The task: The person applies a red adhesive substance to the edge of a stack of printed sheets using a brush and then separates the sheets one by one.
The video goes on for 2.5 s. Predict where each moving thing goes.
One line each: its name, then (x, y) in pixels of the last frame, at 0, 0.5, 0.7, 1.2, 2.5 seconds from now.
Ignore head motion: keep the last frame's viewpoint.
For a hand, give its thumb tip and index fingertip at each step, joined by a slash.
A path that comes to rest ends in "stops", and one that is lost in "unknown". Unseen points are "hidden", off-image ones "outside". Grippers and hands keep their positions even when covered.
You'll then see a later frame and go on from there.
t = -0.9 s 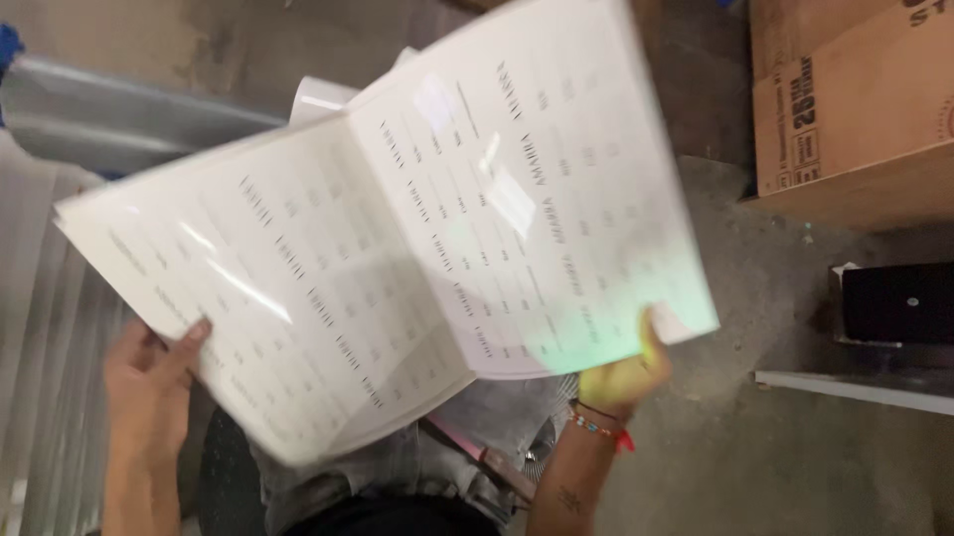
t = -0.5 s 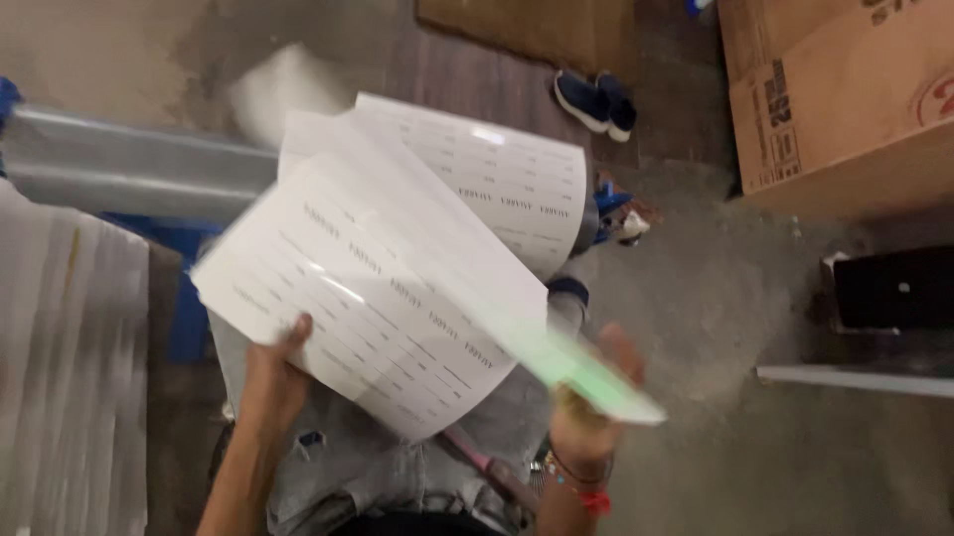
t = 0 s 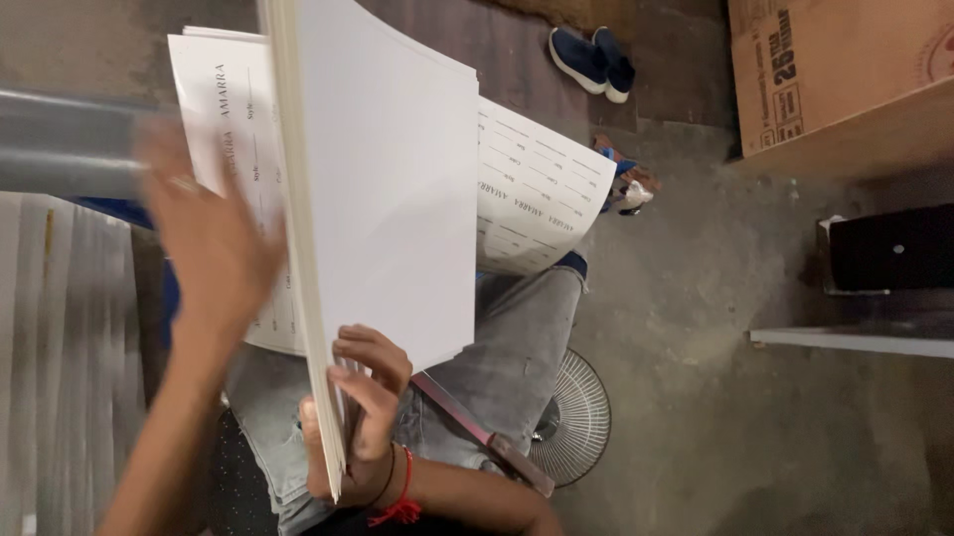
stack of white printed sheets: (365, 201) (383, 219) (405, 221) (387, 207) (341, 214)
long red-bladed tool: (480, 433) (480, 433) (469, 407) (502, 406) (502, 391)
left hand: (278, 212)/(234, 166) (401, 339)/(402, 345) (407, 311)/(401, 326) (404, 302)/(387, 282) (404, 320)/(409, 332)
right hand: (304, 400)/(332, 368) (458, 436)/(475, 405) (479, 440)/(505, 406) (516, 452)/(525, 442) (525, 407)/(537, 390)

